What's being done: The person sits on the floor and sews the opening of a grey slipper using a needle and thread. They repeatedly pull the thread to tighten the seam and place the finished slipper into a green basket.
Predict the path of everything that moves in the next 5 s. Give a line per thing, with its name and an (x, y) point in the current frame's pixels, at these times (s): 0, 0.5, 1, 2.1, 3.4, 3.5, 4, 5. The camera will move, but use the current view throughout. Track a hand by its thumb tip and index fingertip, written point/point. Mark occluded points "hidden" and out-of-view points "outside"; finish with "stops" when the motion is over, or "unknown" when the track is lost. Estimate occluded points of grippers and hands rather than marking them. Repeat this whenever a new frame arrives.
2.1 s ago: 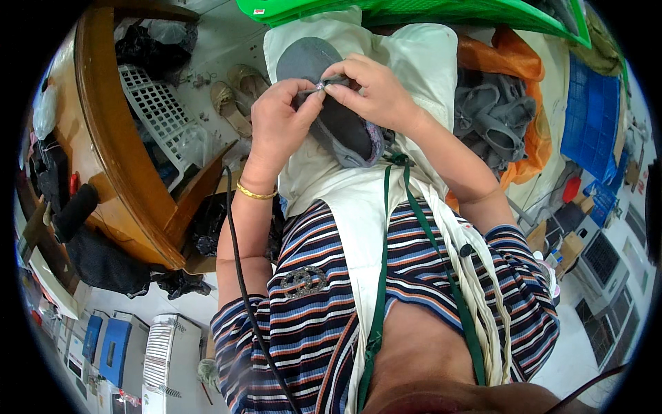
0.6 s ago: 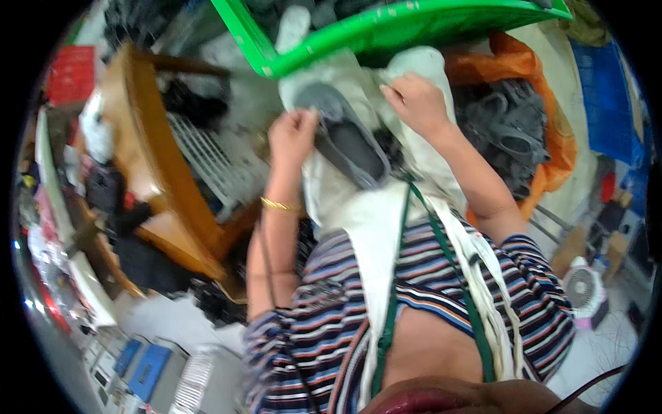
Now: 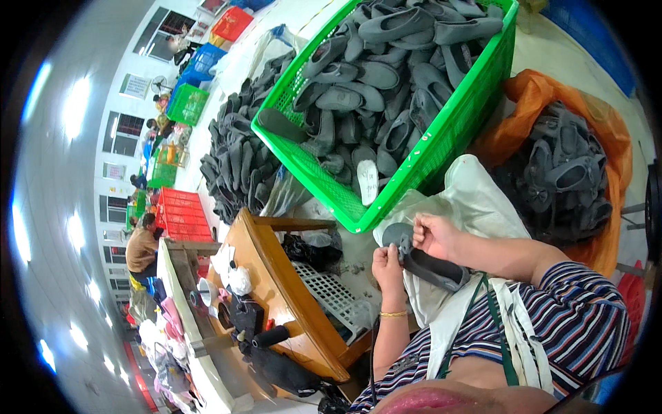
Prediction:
grey slipper with bow: (424, 262) (420, 262) (412, 248) (419, 259) (418, 259) (418, 259) (418, 261) (423, 266)
needle with thread: hidden hidden hidden (410, 247) (403, 246) (403, 246) (400, 246) (391, 243)
right hand: (417, 215)/(420, 224) (407, 241)/(408, 243) (425, 287)/(419, 283) (417, 246)/(417, 244) (410, 246)/(407, 245) (410, 246)/(407, 244) (408, 247)/(404, 245) (388, 238)/(391, 235)

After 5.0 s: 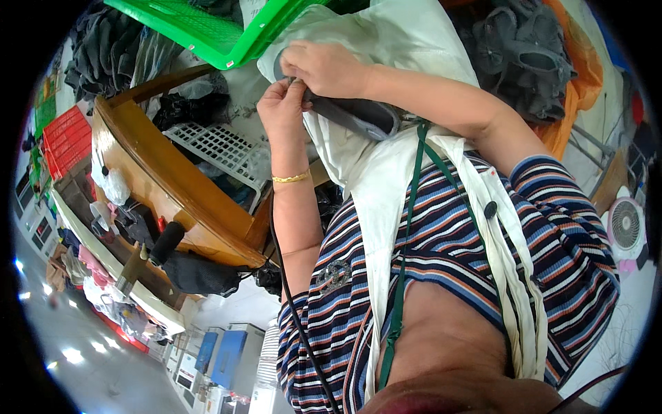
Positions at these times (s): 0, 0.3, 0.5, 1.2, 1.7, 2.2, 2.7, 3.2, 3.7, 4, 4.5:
grey slipper with bow: (341, 107) (338, 94) (338, 93) (337, 90) (340, 90) (347, 92) (363, 104) (356, 115) (355, 115) (359, 114) (360, 118)
needle with thread: (293, 77) (305, 38) (306, 36) (312, 31) (316, 26) hidden hidden hidden (392, 97) (366, 75) (361, 77)
left hand: (301, 78)/(303, 81) (301, 76)/(301, 81) (301, 75)/(301, 80) (295, 84)/(288, 89) (323, 81)/(296, 65) (317, 68)/(309, 53) (361, 57)/(358, 53) (352, 79)/(355, 65) (366, 80)/(357, 86) (359, 83)/(352, 86) (359, 79)/(360, 80)
right hand: (287, 70)/(292, 66) (305, 30)/(306, 41) outside (369, 37)/(372, 30) (320, 26)/(323, 26) (312, 33)/(313, 45) (367, 33)/(367, 47) (370, 57)/(367, 48) (400, 98)/(390, 93) (377, 74)/(377, 70) (368, 78)/(366, 75)

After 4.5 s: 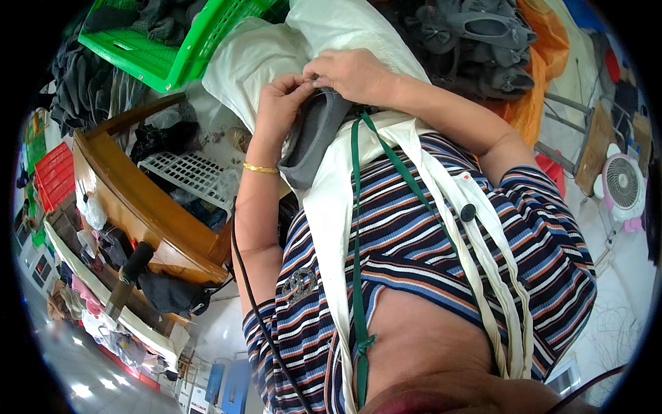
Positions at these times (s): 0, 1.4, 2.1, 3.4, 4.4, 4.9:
grey slipper with bow: (317, 124) (313, 119) (314, 119) (326, 106) (321, 96) (319, 94)
needle with thread: (312, 81) (332, 144) (312, 78) hidden hidden hidden
small metal scissors: (380, 114) (380, 114) (380, 114) (380, 114) (371, 85) (366, 72)
left hand: (312, 84)/(314, 84) (323, 75)/(320, 85) (305, 77)/(309, 80) (321, 71)/(318, 71) (314, 58)/(310, 59) (308, 59)/(308, 61)
right hand: (319, 81)/(317, 78) (343, 145)/(341, 141) (321, 75)/(320, 72) (328, 37)/(331, 41) (347, 102)/(357, 85) (376, 70)/(371, 65)

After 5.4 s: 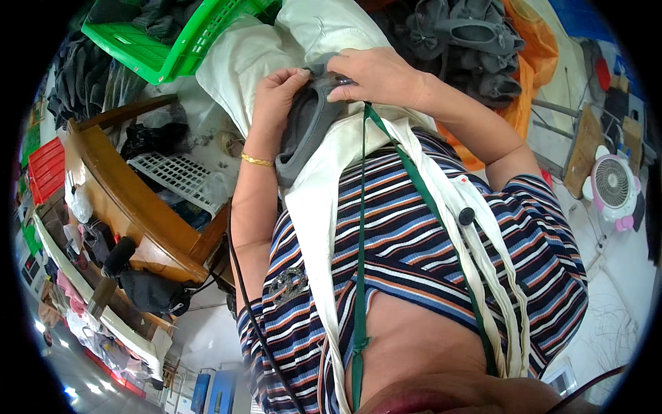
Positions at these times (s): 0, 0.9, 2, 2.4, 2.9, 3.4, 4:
grey slipper with bow: (308, 119) (307, 118) (329, 122) (319, 107) (305, 105) (298, 117) (329, 85)
small metal scissors: (341, 82) (320, 75) hidden hidden (356, 120) (356, 120) hidden
left hand: (305, 73)/(309, 74) (305, 75)/(309, 75) (330, 105)/(327, 102) (327, 99)/(312, 106) (299, 117)/(306, 121) (296, 128)/(293, 120) (330, 103)/(328, 102)
right hand: (334, 91)/(342, 73) (328, 81)/(341, 72) (350, 46)/(347, 48) (393, 16)/(387, 16) (325, 72)/(338, 66) (335, 91)/(348, 81) (375, 84)/(368, 69)

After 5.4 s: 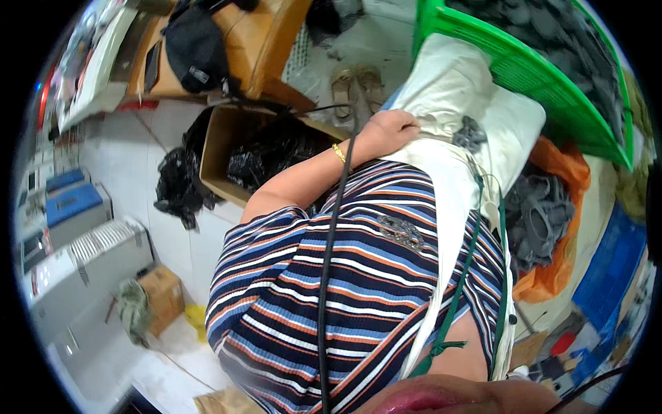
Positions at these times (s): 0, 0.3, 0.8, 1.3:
black plastic bag: (271, 157) (271, 157) (297, 176) (312, 186)
left hand: (414, 130)/(413, 126) (322, 136)/(320, 133) (275, 158)/(266, 167) (296, 173)/(298, 173)
right hand: (501, 251)/(497, 257) (535, 208)/(532, 207) (539, 170)/(536, 169) (547, 168)/(543, 167)

